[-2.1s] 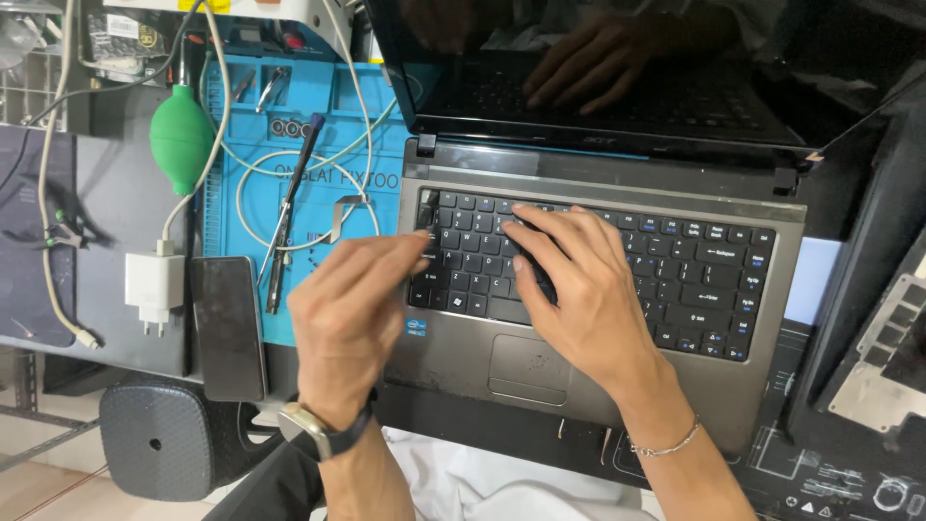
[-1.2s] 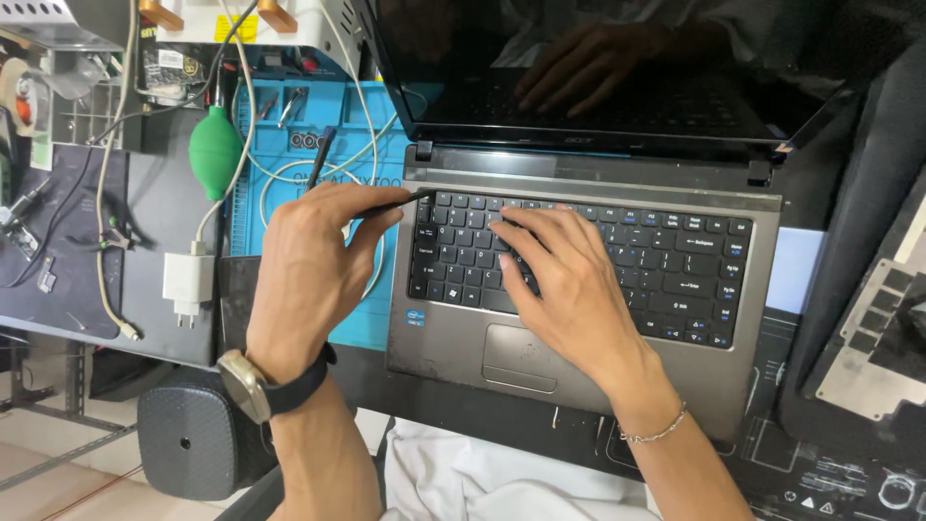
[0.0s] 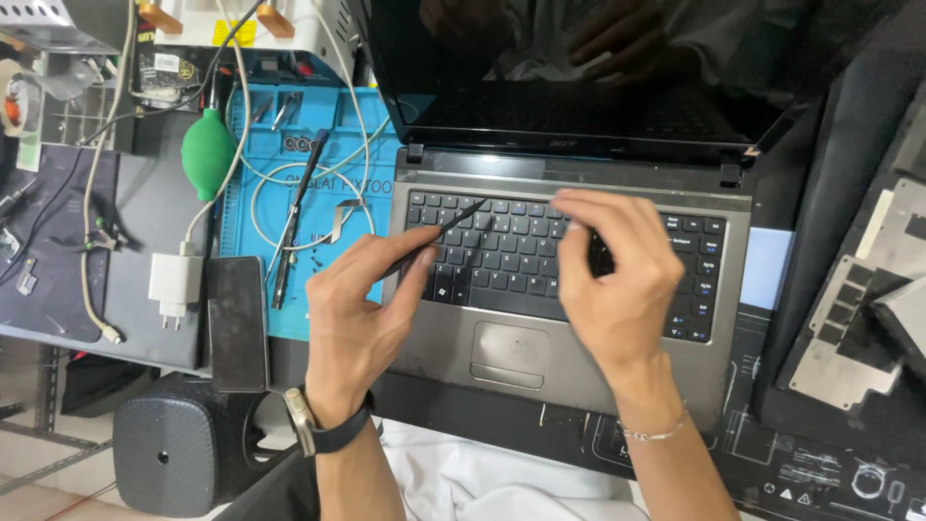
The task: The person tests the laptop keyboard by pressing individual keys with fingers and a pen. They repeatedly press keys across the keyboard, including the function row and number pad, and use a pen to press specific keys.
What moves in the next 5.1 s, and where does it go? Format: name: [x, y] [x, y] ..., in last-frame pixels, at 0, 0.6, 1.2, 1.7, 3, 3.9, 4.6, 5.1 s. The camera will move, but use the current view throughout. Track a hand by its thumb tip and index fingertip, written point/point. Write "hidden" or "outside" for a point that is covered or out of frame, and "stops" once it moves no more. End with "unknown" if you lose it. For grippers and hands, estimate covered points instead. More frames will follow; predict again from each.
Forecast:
black pen-like pry tool: [433, 239] [456, 238] [507, 225] [549, 233] [634, 241] [691, 241] [496, 238] [455, 262]
left hand: [430, 254]/[428, 226] [451, 250]/[455, 226] [497, 256]/[508, 220] [536, 254]/[550, 227] [612, 279]/[637, 243] [675, 266]/[695, 235] [492, 254]/[497, 227] [456, 274]/[455, 249]
right hand: [576, 223]/[561, 204] [667, 219]/[655, 210] [676, 217]/[664, 208] [728, 242]/[717, 230] [683, 365]/[676, 350] stops

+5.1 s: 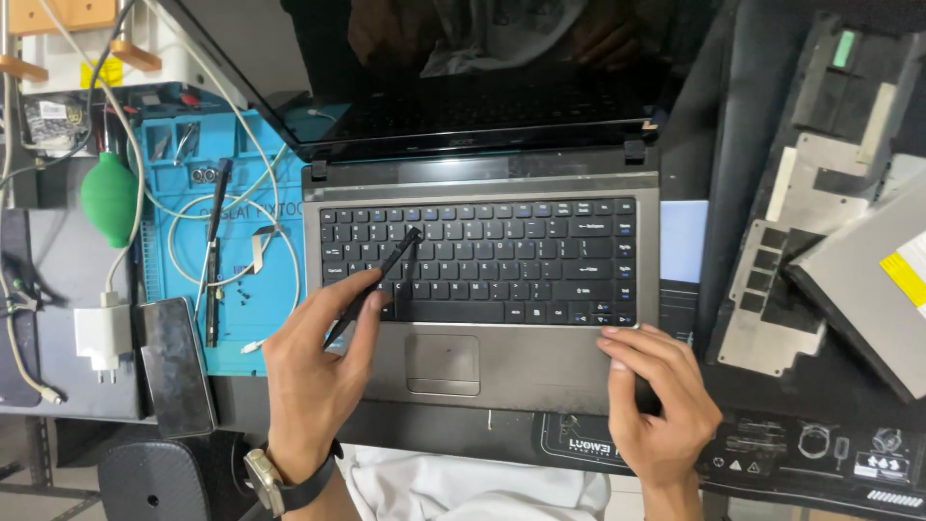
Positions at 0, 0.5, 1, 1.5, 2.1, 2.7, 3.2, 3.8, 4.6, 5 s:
black pen-like pry tool: [372, 285] [406, 271] [436, 240] [460, 236] [466, 245] [449, 175] [472, 147] [457, 246] [455, 253] [456, 254]
left hand: [375, 297]/[369, 272] [405, 289]/[397, 264] [429, 275]/[430, 240] [441, 286]/[456, 239] [444, 288]/[461, 241] [448, 185]/[458, 184] [467, 164]/[458, 171] [426, 283]/[450, 245] [431, 294]/[450, 246] [432, 298]/[452, 246]
right hand: [620, 352]/[610, 341] [539, 303]/[539, 264] [484, 290]/[485, 230] [485, 289]/[484, 228] [486, 292]/[486, 235] stops

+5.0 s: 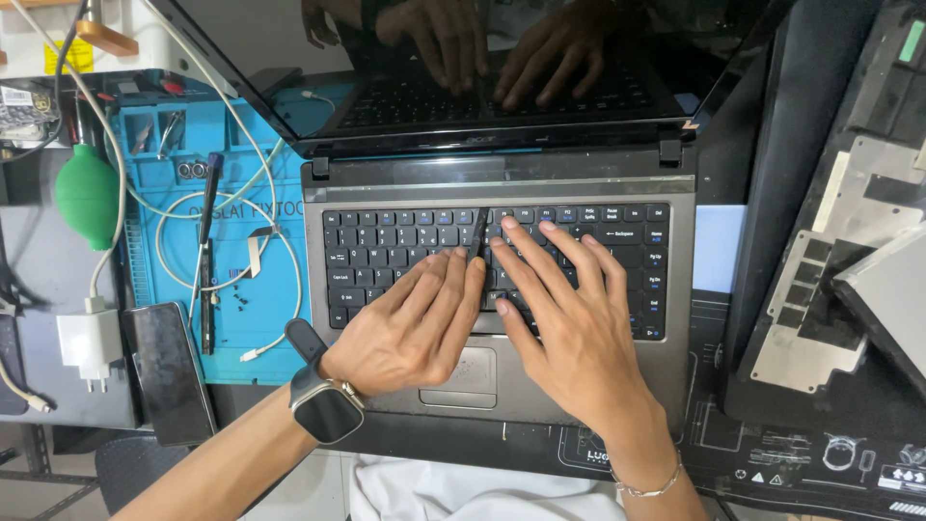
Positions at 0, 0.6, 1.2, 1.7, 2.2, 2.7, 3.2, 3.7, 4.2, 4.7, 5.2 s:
black pen-like pry tool: [473, 260] [474, 257] [475, 240] [468, 225] [478, 163] [485, 151] [487, 155] [486, 174] [475, 185] [477, 185] [502, 240]
left hand: [448, 308]/[469, 254] [449, 304]/[471, 253] [446, 290]/[472, 239] [440, 240]/[472, 215] [471, 185]/[489, 180] [479, 179]/[483, 176] [480, 181]/[484, 179] [471, 194]/[484, 188] [462, 202]/[472, 199] [465, 203]/[475, 197] [518, 239]/[522, 213]
right hand: [502, 304]/[499, 244] [558, 284]/[584, 218] [632, 248]/[686, 192] [620, 258]/[676, 198] stops

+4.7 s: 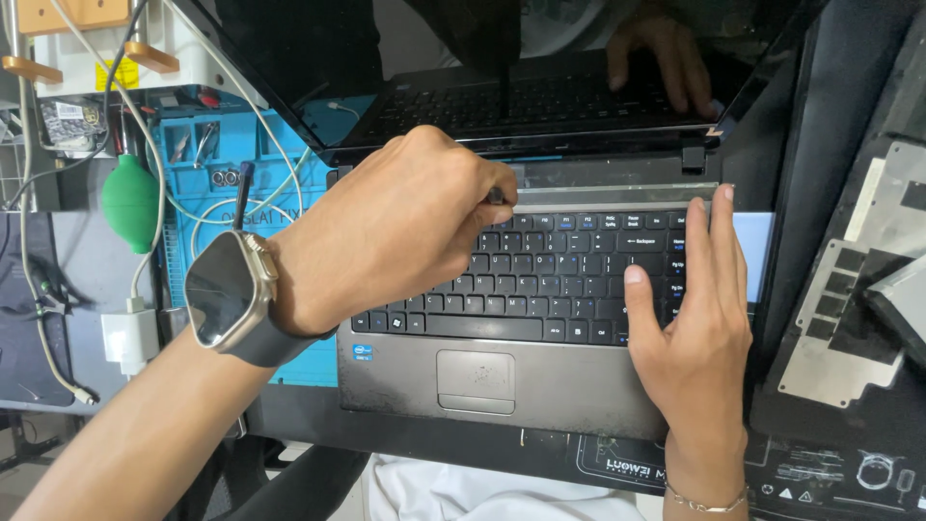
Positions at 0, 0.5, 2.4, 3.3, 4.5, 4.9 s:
black pen-like pry tool: [496, 195] [520, 250] [578, 260] [598, 151] [636, 262] [657, 248]
left hand: [484, 213]/[494, 207] [536, 250]/[540, 224] [554, 309]/[578, 255] [589, 180]/[583, 178] [591, 275]/[665, 233] [626, 305]/[660, 248]
right hand: [635, 270]/[693, 209] [634, 268]/[692, 206] [627, 272]/[693, 205] [625, 271]/[686, 206] [644, 274]/[715, 201] [645, 275]/[717, 202]

